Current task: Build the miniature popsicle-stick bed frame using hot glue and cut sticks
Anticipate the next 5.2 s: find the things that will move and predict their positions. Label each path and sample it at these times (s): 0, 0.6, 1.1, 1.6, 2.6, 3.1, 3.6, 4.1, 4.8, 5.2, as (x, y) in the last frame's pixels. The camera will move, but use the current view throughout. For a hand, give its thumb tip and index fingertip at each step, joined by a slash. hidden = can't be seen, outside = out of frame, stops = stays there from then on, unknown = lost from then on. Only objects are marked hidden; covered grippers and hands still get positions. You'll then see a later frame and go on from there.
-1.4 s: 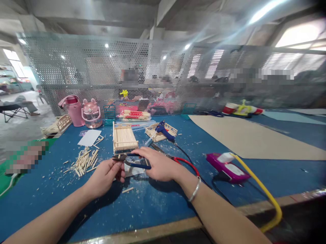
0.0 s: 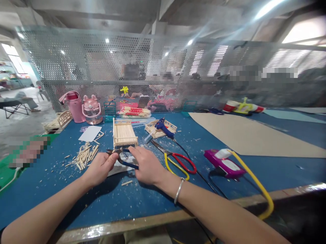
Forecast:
blue-handled cutting pliers: (122, 157) (125, 153) (124, 153) (123, 155) (127, 147) (124, 151) (123, 153) (122, 154) (131, 152) (132, 152)
left hand: (119, 152)/(108, 171) (117, 151)/(115, 157) (114, 152)/(114, 166) (117, 152)/(114, 165) (116, 149)/(115, 151) (112, 148)/(113, 155) (114, 148)/(113, 161) (116, 149)/(111, 168) (119, 154)/(111, 165) (118, 156)/(111, 166)
right hand: (135, 168)/(127, 149) (137, 165)/(124, 155) (139, 167)/(122, 145) (135, 168)/(124, 151) (134, 163)/(124, 151) (135, 167)/(123, 152) (134, 167)/(123, 153) (134, 167)/(127, 148) (146, 157)/(135, 146) (149, 151)/(135, 141)

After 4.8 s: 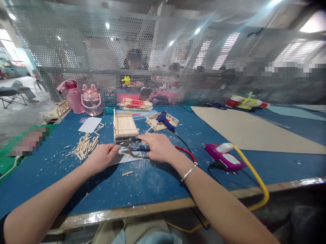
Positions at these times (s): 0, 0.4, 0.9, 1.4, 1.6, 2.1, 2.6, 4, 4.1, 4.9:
blue-handled cutting pliers: (132, 144) (134, 144) (141, 130) (156, 116) (158, 115) (157, 121) (148, 126) (166, 141) (166, 140) (161, 138)
left hand: (120, 145)/(112, 157) (119, 147)/(112, 157) (108, 138)/(106, 149) (121, 154)/(122, 154) (111, 146)/(114, 147) (113, 149)/(114, 149) (118, 146)/(116, 151) (118, 152)/(117, 157) (118, 153)/(117, 158) (115, 146)/(116, 149)
right hand: (147, 149)/(136, 138) (150, 144)/(137, 133) (152, 139)/(144, 121) (156, 132)/(156, 113) (155, 130)/(156, 113) (155, 129)/(157, 125) (149, 139)/(145, 125) (168, 149)/(168, 138) (168, 148)/(168, 137) (137, 148)/(135, 151)

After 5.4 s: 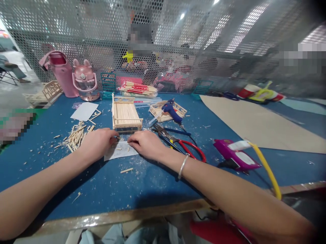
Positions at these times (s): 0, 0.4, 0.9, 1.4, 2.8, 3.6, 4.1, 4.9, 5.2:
blue-handled cutting pliers: (170, 134) (170, 134) (170, 134) (170, 134) (168, 126) (136, 142) stops
small cut wooden stick piece: hidden hidden hidden hidden (148, 168) (124, 138) (123, 139) hidden hidden
left hand: (115, 138)/(117, 138) (115, 136)/(116, 141) (118, 141)/(122, 144) (121, 152)/(123, 153) (144, 161)/(143, 168) (129, 139)/(127, 144) (126, 141)/(128, 145) (128, 140)/(130, 142) (128, 142)/(129, 144)
right hand: (130, 143)/(128, 145) (133, 144)/(132, 147) (138, 142)/(134, 145) (172, 151)/(180, 150) (158, 162)/(142, 138) (149, 154)/(135, 126) (149, 155)/(134, 127) (149, 153)/(137, 133) (146, 154)/(134, 137)

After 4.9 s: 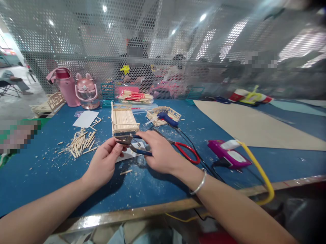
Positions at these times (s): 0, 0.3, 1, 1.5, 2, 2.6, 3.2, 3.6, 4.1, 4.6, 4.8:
blue-handled cutting pliers: (132, 144) (133, 143) (141, 139) (156, 148) (156, 144) stops
scissors with red and yellow handles: (180, 147) (180, 147) (180, 147) (180, 147) (180, 147) (173, 152) (178, 150) (142, 156) (142, 159) stops
small cut wooden stick piece: hidden hidden (122, 139) (130, 150) hidden hidden (128, 145) hidden hidden hidden hidden
left hand: (126, 141)/(128, 144) (126, 144)/(127, 146) (124, 142)/(126, 151) (132, 153)/(129, 165) (132, 157)/(128, 167) (132, 157)/(127, 169) (130, 147)/(131, 157) (124, 145)/(130, 150) (128, 151)/(135, 153) (127, 153)/(136, 155) (127, 151)/(132, 155)
right hand: (146, 154)/(134, 136) (143, 155)/(132, 140) (148, 154)/(132, 144) (161, 157)/(160, 138) (157, 147)/(164, 140) (185, 158)/(177, 145) (173, 150)/(164, 136) (133, 176)/(132, 148) (133, 184)/(130, 150) (134, 179)/(130, 152) (134, 172)/(131, 155)

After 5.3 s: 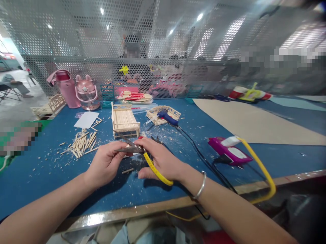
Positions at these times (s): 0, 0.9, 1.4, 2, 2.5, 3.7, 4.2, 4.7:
scissors with red and yellow handles: (144, 154) (144, 155) (144, 153) (142, 150) (142, 153) (188, 150) stops
left hand: (127, 148)/(134, 153) (129, 150)/(133, 160) (127, 142)/(128, 152) (130, 146)/(133, 152) (125, 149)/(130, 159) (119, 154)/(115, 157) (115, 153)/(112, 153) (119, 153)/(117, 153)
right hand: (137, 181)/(132, 145) (135, 176)/(133, 148) (135, 164)/(134, 149) (129, 169)/(134, 144) (131, 175)/(131, 149) (148, 160)/(146, 159) (137, 155)/(141, 156) (129, 148)/(127, 150)

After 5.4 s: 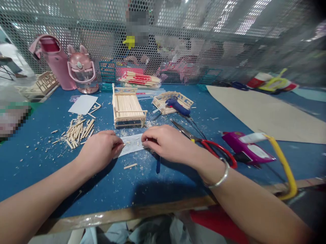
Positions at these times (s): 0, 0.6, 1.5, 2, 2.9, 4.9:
left hand: (122, 143)/(121, 148) (128, 143)/(132, 146) (119, 151)/(129, 133) (115, 153)/(126, 126) (116, 154)/(125, 124) (132, 137)/(125, 134)
right hand: (144, 140)/(143, 144) (134, 146)/(130, 146) (125, 151)/(126, 153) (120, 152)/(123, 151) (121, 151)/(124, 152) unknown

